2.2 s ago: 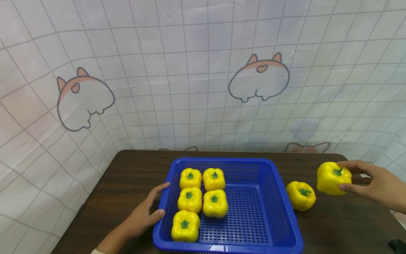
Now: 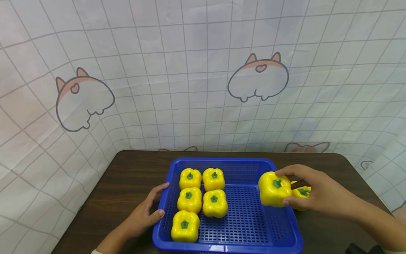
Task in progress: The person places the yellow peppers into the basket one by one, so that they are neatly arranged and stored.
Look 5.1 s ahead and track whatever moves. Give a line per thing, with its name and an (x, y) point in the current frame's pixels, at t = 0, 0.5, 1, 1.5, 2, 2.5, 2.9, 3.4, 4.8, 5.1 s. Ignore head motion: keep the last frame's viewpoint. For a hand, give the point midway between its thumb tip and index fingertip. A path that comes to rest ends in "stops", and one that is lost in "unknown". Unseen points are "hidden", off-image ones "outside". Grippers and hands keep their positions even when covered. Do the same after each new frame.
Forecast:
yellow bell pepper: (275, 189) (261, 200) (250, 208) (240, 217) (228, 224) (220, 226) (218, 226) (213, 227) stops
right hand: (276, 186) (263, 196) (251, 204) (240, 212) (229, 219) (221, 219) (218, 220) (217, 222) (242, 202) (257, 195)

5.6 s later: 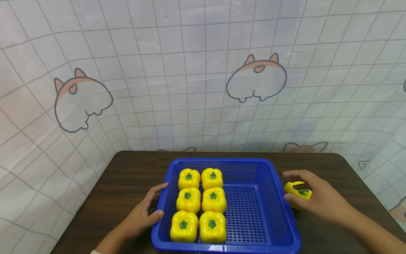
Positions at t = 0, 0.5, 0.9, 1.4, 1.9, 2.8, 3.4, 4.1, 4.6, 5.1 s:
yellow bell pepper: (298, 194) (298, 194) (298, 194) (299, 195) (299, 195) (303, 184) (295, 181) (272, 195) (258, 206) (249, 215)
right hand: (280, 184) (292, 183) (294, 186) (296, 189) (296, 189) (300, 179) (294, 177) (272, 191) (257, 202) (248, 212)

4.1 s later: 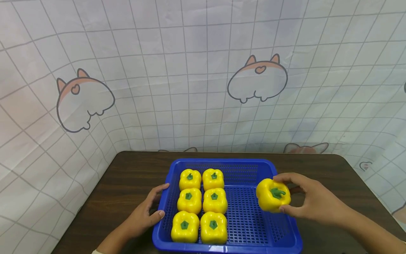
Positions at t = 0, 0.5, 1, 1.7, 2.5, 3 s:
yellow bell pepper: (273, 195) (260, 207) (250, 216) (244, 222) (243, 226) (244, 226)
right hand: (273, 192) (258, 203) (249, 212) (241, 218) stops

